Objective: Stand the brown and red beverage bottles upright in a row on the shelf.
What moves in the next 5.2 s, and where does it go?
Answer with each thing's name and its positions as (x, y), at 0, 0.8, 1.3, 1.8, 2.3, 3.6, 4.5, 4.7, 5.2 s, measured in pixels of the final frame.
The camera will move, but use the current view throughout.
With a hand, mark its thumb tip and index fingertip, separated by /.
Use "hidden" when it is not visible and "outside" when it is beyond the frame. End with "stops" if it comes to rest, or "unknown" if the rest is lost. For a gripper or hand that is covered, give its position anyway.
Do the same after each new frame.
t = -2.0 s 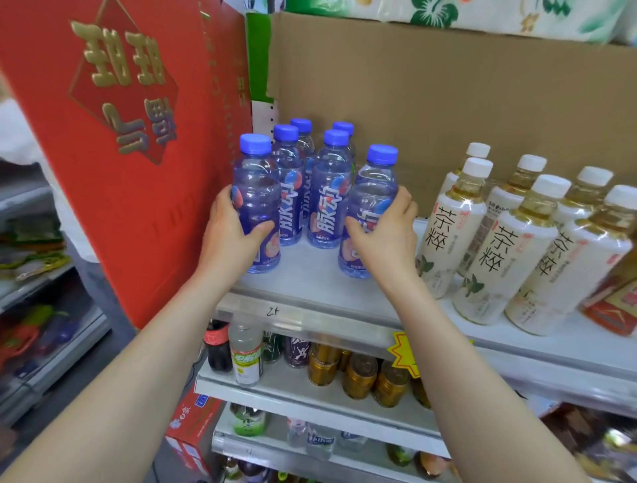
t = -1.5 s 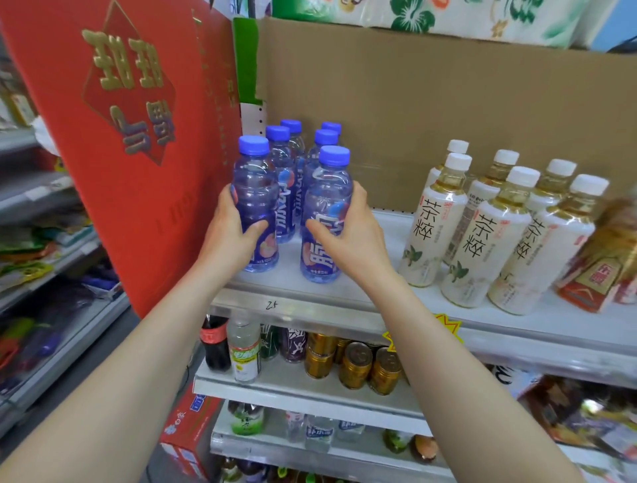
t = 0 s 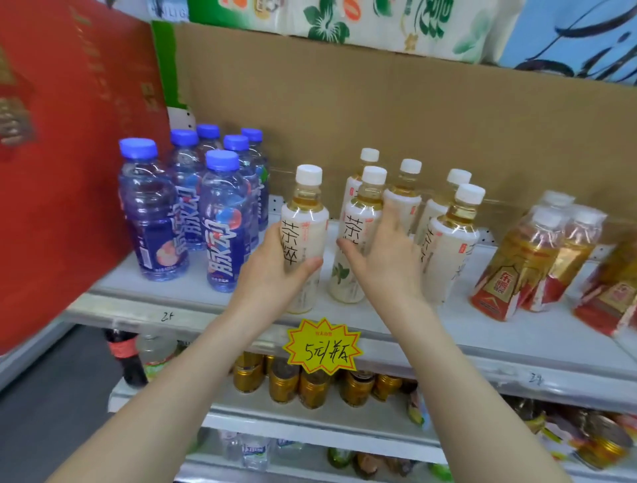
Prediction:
white-label tea bottle: (303, 241) (293, 242) (293, 241) (328, 226) (315, 205) (327, 194) stops
white-label tea bottle: (358, 237) (332, 195) (327, 189) (339, 171) stops
white-label tea bottle: (402, 202) (402, 202) (402, 202) (402, 202) (402, 202) (402, 202) (402, 202) (402, 202) (409, 222)
white-label tea bottle: (438, 211) (438, 211) (438, 211) (438, 211) (438, 211) (455, 217) (355, 233) (359, 234) (375, 226)
white-label tea bottle: (449, 247) (449, 247) (449, 247) (449, 247) (449, 247) (431, 253) (307, 234) stops
left hand: (320, 257)/(292, 225) (311, 258)/(279, 225) (311, 260)/(280, 223) (304, 242)/(286, 199) (243, 222)/(197, 175) (450, 268)/(427, 229) (323, 246)/(300, 214) (324, 247)/(300, 214) (377, 241)/(357, 179)
right hand: (342, 236)/(389, 190) (324, 196)/(351, 168) (324, 189)/(351, 161) (317, 215)/(340, 184) (310, 196)/(333, 167) (449, 218)/(454, 207) (349, 228)/(372, 187) (346, 227)/(378, 187) (402, 219)/(425, 203)

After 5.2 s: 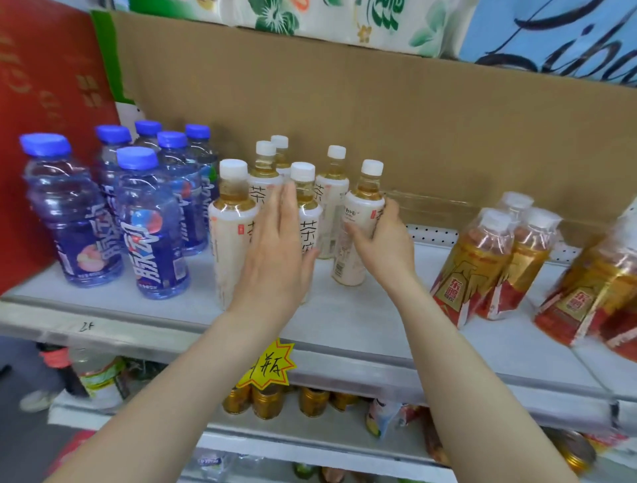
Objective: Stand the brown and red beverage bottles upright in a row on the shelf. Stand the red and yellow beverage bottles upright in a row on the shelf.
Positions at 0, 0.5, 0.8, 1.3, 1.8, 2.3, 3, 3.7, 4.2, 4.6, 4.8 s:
white-label tea bottle: (331, 199) (331, 199) (327, 197) (320, 191) (307, 167) stops
white-label tea bottle: (359, 224) (402, 218) (402, 218) (402, 218) (402, 218) (402, 218) (402, 218) (389, 225) (300, 247) (298, 243) (298, 242)
white-label tea bottle: (306, 229) (307, 242) (307, 242) (308, 241) (309, 242) (311, 231) (298, 210) (299, 203) stops
left hand: (312, 245)/(284, 179) (319, 246)/(288, 181) (319, 248)/(289, 183) (321, 247)/(289, 182) (318, 257)/(290, 188) (264, 238)/(216, 183) (262, 241)/(217, 186) (254, 242)/(219, 185) (255, 242)/(229, 184) (253, 241)/(230, 181) (264, 239)/(229, 181)
right hand: (349, 221)/(376, 204) (330, 205)/(368, 177) (306, 203)/(339, 192) (308, 201)/(321, 180) (333, 183)/(350, 161) (300, 225)/(322, 185) (286, 202)/(315, 171) (378, 208)/(406, 191) (297, 223)/(310, 190) (296, 220)/(309, 198) (296, 219)/(311, 195)

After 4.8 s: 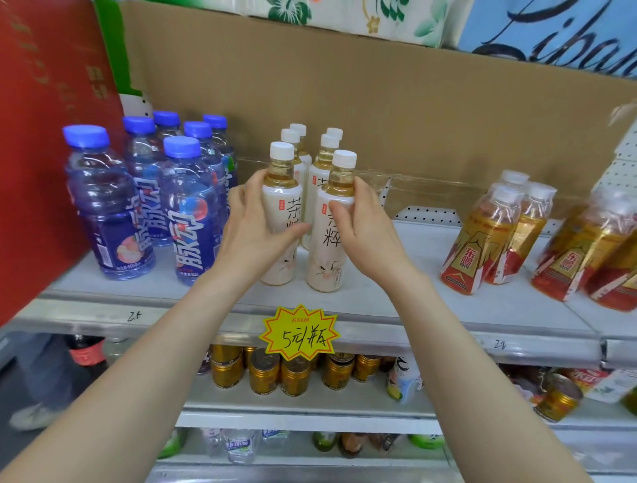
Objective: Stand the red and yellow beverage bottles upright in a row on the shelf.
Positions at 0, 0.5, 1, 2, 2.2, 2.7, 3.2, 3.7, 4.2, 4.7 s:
amber bottle with gold and red label: (480, 241) (480, 241) (480, 241) (429, 237) (427, 239) (414, 240) (414, 241) (412, 239) (414, 239) (418, 239)
amber bottle with gold and red label: (519, 234) (519, 234) (519, 234) (538, 239) (545, 241) (451, 199) (472, 176) stops
amber bottle with gold and red label: (511, 183) (511, 183) (511, 183) (511, 183) (511, 183) (511, 183) (511, 183) (479, 215) (439, 199) (489, 199)
left hand: (305, 221)/(269, 168) (294, 215)/(277, 165) (321, 201)/(316, 155) (460, 229)/(425, 195) (450, 234)/(426, 199) (436, 234)/(410, 202) (436, 235)/(408, 202) (435, 234)/(404, 198) (436, 233)/(406, 198) (443, 232)/(411, 198)
right hand: (335, 200)/(343, 178) (331, 199)/(346, 180) (415, 214)/(420, 188) (508, 225)/(510, 195) (498, 227)/(492, 196) (408, 193)/(412, 168) (435, 182)/(445, 151) (471, 201)/(486, 190) (420, 186)/(431, 172) (463, 221)/(470, 196)

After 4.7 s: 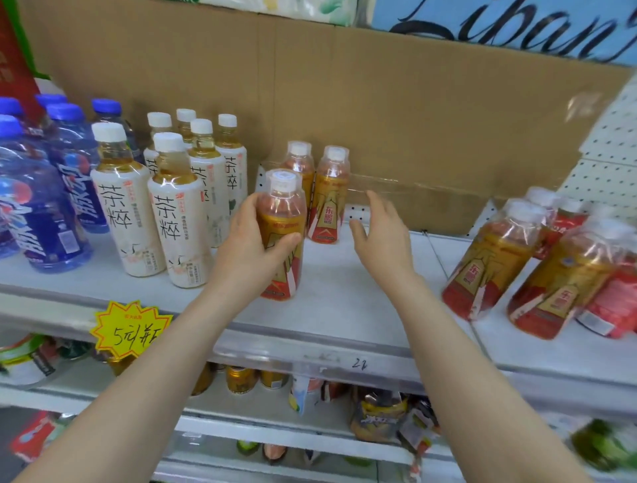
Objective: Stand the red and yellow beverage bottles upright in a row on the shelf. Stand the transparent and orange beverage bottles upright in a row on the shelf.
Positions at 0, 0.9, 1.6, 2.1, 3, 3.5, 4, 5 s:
amber bottle with gold and red label: (281, 236) (275, 235) (279, 238) (371, 229) (323, 212) (324, 213) (324, 202) (324, 202)
amber bottle with gold and red label: (494, 260) (387, 238) (308, 203) (305, 204) (282, 207) (284, 207) (289, 199) (289, 199)
amber bottle with gold and red label: (539, 206) (539, 206) (539, 206) (539, 206) (539, 206) (539, 206) (539, 206) (444, 248)
amber bottle with gold and red label: (567, 280) (567, 280) (567, 280) (567, 280) (567, 280) (567, 280) (567, 280) (540, 271)
left hand: (298, 229)/(268, 190) (294, 245)/(263, 203) (296, 252)/(267, 207) (324, 216)/(295, 185) (296, 219)/(274, 186) (298, 221)/(272, 186) (368, 239)/(359, 199) (462, 257)/(433, 224)
right hand: (356, 220)/(369, 191) (370, 245)/(409, 220) (313, 196)/(321, 190) (365, 219)/(387, 185) (320, 201)/(344, 165) (318, 203)/(345, 167) (554, 217)/(558, 191) (523, 249)/(570, 208)

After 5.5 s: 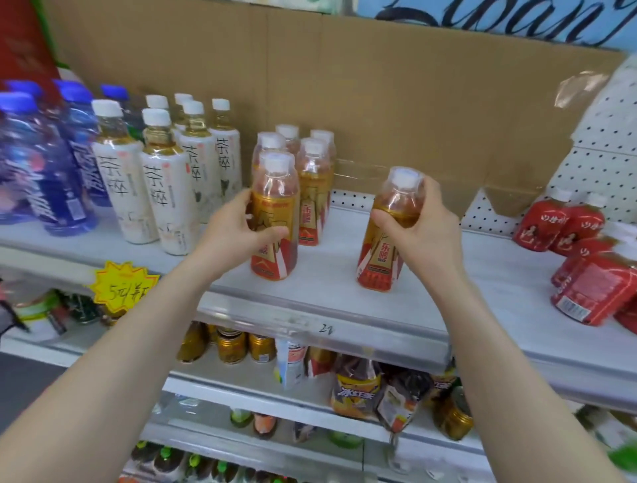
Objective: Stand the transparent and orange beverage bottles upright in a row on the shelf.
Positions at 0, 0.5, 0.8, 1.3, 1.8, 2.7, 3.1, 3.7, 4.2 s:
amber bottle with gold and red label: (275, 217) (239, 208) (243, 207) (240, 208) (245, 207) stops
amber bottle with gold and red label: (390, 230) (297, 216) (301, 215) stops
small red juice bottle: (597, 285) (597, 285) (597, 285) (597, 285) (597, 285) (585, 281) (509, 272) (406, 258) (399, 252)
small red juice bottle: outside outside outside outside outside outside (584, 280) (498, 267) (459, 265)
left hand: (289, 228)/(270, 194) (250, 220)/(232, 189) (256, 218)/(232, 184) (244, 222)/(214, 167) (343, 217)/(350, 173) (626, 296)/(595, 250) (553, 290)/(525, 240) (432, 270)/(408, 227) (421, 258)/(403, 218)
right hand: (377, 211)/(410, 179) (288, 198)/(327, 146) (290, 200)/(325, 153) (291, 203)/(324, 153) (430, 253)/(450, 208) outside (579, 280)/(607, 251) (501, 273)/(506, 238) (464, 263)/(465, 229)

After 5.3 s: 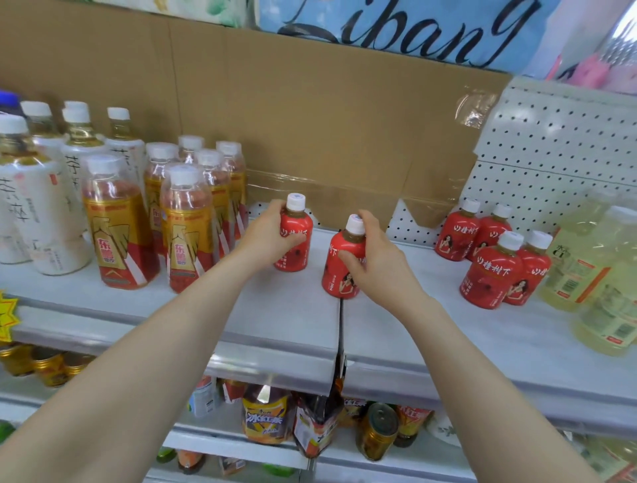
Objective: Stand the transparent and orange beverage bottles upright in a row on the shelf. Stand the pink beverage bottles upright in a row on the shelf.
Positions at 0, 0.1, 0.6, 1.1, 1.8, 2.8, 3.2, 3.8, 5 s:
small red juice bottle: (293, 234) (292, 226) (296, 218) (296, 224) (299, 223) (296, 219) stops
small red juice bottle: (345, 258) (345, 249) (337, 224) (337, 225) (337, 225) (334, 225) (333, 225) (341, 226) (341, 226)
small red juice bottle: (493, 272) (493, 272) (493, 272) (493, 272) (493, 272) (493, 272) (493, 272) (493, 272) (407, 264)
small red juice bottle: (527, 269) (527, 269) (527, 269) (527, 269) (527, 269) (527, 269) (527, 269) (527, 269) (489, 280)
left hand: (306, 235)/(290, 205) (306, 227)/(287, 199) (312, 214)/(298, 194) (302, 222)/(299, 196) (307, 219)/(300, 194) (308, 218)/(293, 193) (308, 218)/(293, 191) (344, 231)/(342, 201) (433, 273)/(404, 238)
right hand: (344, 251)/(356, 212) (342, 243)/(354, 205) (333, 219)/(344, 186) (333, 219)/(343, 187) (335, 219)/(343, 185) (336, 220)/(341, 187) (335, 219)/(341, 185) (460, 252)/(460, 223) (479, 283)/(495, 252)

